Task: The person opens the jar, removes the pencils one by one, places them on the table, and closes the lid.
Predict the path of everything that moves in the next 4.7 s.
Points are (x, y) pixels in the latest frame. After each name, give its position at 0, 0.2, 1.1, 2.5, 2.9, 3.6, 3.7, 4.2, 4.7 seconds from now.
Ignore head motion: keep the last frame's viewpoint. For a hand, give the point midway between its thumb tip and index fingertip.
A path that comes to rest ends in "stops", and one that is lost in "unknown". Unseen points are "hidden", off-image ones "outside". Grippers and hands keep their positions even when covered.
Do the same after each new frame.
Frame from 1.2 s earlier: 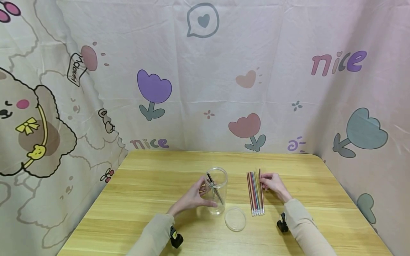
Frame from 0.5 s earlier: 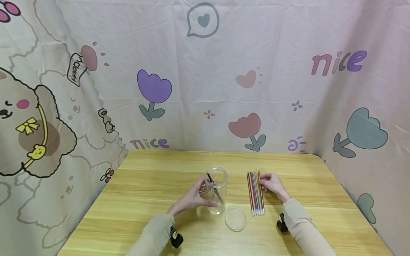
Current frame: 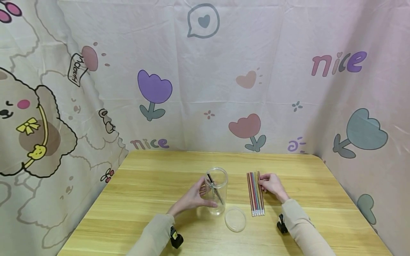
right hand: (256, 183) (256, 183) (256, 184) (252, 166) (243, 164) (222, 167) (219, 170) (210, 175) (206, 178)

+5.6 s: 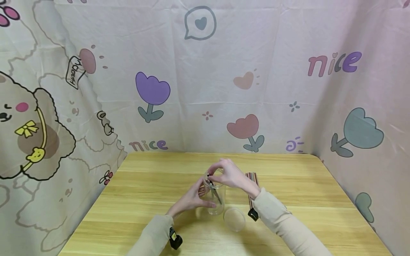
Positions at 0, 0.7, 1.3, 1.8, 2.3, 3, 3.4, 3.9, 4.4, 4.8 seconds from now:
dark blue pencil: (214, 189) (213, 186) (217, 178) (224, 173) (231, 165) (240, 159) (248, 157) (256, 162) (262, 172) (264, 181)
right hand: (204, 179) (209, 173) (219, 162) (228, 152) (235, 149) (248, 144) (258, 141) (259, 147) (262, 155) (259, 164)

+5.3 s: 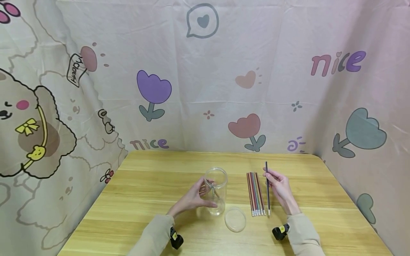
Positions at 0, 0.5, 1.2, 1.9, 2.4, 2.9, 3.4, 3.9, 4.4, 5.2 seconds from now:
right hand: (262, 172) (263, 176) (260, 179) (259, 181) (258, 183) (258, 183) (258, 182) (259, 178) (258, 173) (242, 163)

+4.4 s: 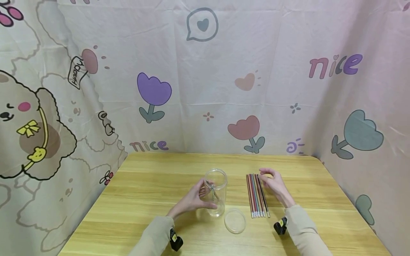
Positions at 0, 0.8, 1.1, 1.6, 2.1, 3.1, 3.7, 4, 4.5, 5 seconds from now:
right hand: (257, 174) (241, 165) (234, 164) (222, 166) (215, 174) (207, 180) (204, 184) (204, 185) (205, 181) (208, 175)

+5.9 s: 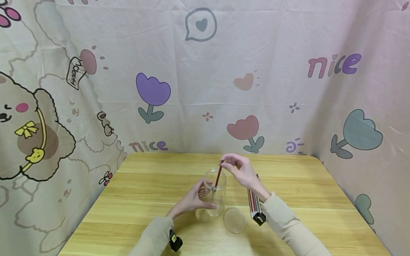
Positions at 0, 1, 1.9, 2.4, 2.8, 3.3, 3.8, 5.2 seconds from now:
red pencil: (218, 178) (229, 164) (251, 149) (260, 157) (264, 164) (267, 172) (270, 181) (270, 188)
right hand: (218, 164) (237, 148) (253, 126) (255, 133) (258, 142) (261, 151) (263, 159) (264, 171)

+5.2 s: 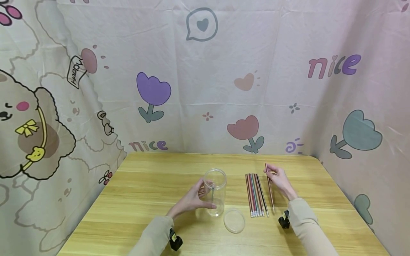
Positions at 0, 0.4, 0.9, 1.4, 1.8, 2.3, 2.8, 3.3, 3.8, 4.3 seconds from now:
red pencil: (270, 188) (268, 190) (266, 192) (266, 193) stops
right hand: (264, 171) (262, 173) (261, 175) (260, 177) (259, 178) (259, 181) (260, 177) (254, 171) (247, 167) (239, 167)

